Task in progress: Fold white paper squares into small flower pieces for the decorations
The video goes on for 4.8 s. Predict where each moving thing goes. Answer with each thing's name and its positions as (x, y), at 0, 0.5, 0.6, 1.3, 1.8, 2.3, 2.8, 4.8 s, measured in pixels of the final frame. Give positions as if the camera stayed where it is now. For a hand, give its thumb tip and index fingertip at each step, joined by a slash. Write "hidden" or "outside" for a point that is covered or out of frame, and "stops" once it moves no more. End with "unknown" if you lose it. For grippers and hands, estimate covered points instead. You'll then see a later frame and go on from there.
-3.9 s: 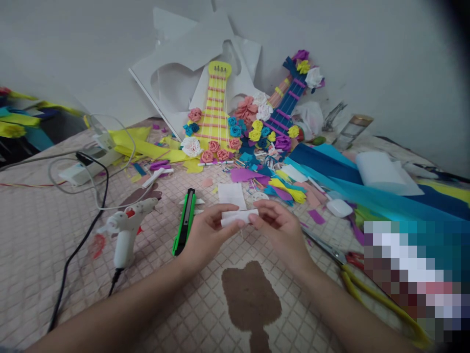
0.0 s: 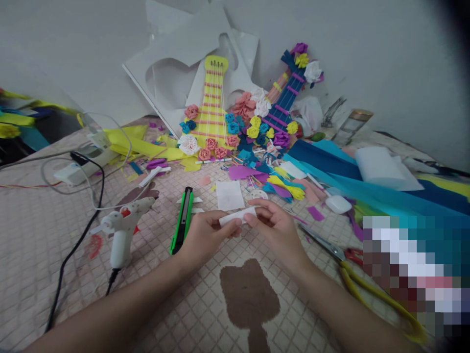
white crepe paper piece: (238, 215) (237, 216) (237, 214) (236, 211) (237, 212) (238, 214) (242, 210) (254, 202)
right hand: (247, 215)/(249, 204) (250, 211)/(253, 202) (247, 215)/(250, 202) (250, 212)/(252, 201) (248, 215)/(250, 202) (246, 215)/(250, 203) (251, 212)/(256, 201) (262, 203)/(269, 194)

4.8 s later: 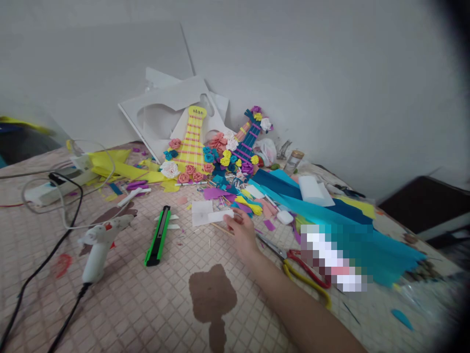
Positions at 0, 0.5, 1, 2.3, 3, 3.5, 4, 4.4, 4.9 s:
white crepe paper piece: (220, 216) (221, 216) (218, 218) (209, 223) (208, 226) (203, 226) (205, 234) (204, 242) (205, 243)
right hand: (225, 215)/(232, 210) (225, 216)/(231, 210) (215, 223)/(220, 214) (213, 226)/(218, 216) (220, 219)/(223, 213) (213, 222)/(215, 219) (210, 230)/(210, 232) (212, 229)/(213, 232) (213, 232)/(209, 233)

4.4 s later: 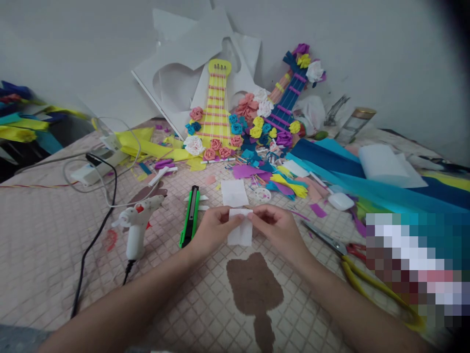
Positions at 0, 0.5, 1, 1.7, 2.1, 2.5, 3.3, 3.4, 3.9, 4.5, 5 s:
left hand: (246, 216)/(243, 222) (247, 217)/(246, 225) (248, 217)/(246, 222) (250, 223)/(250, 229) (250, 222)/(250, 229) (251, 224)/(250, 231) (253, 223)/(249, 236) (253, 223)/(248, 237) (250, 220)/(246, 232) (247, 220)/(246, 228) (246, 218)/(245, 224)

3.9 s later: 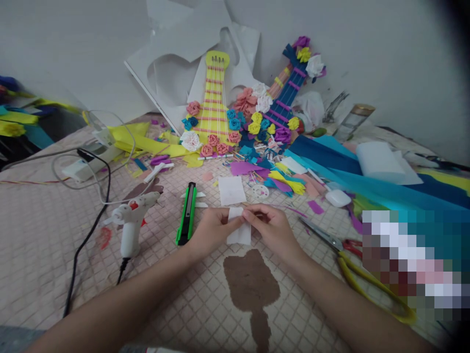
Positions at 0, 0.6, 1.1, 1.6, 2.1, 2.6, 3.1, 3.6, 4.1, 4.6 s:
left hand: (247, 217)/(244, 229) (244, 216)/(243, 225) (243, 215)/(243, 221) (246, 217)/(240, 230) (239, 209)/(237, 209) (240, 212)/(243, 213) (239, 207)/(239, 209) (243, 212)/(240, 212) (244, 211)/(240, 208) (243, 208)/(245, 211)

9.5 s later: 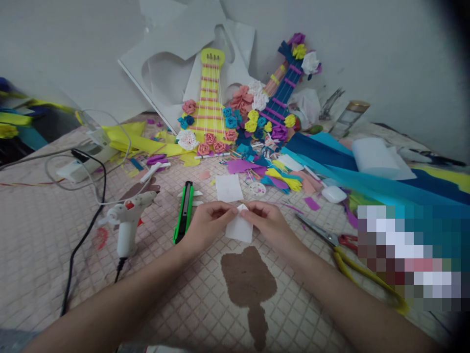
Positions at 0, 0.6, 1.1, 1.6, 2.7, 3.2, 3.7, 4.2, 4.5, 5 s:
white crepe paper piece: (240, 225) (238, 232) (240, 225) (239, 232) (246, 211) (248, 206) (249, 205) (245, 199) stops
right hand: (241, 211)/(239, 214) (237, 217)/(242, 224) (240, 213)/(241, 217) (236, 217)/(240, 224) (244, 212)/(238, 206) (250, 204)/(250, 194) (253, 202)/(250, 193) (241, 214)/(237, 215) stops

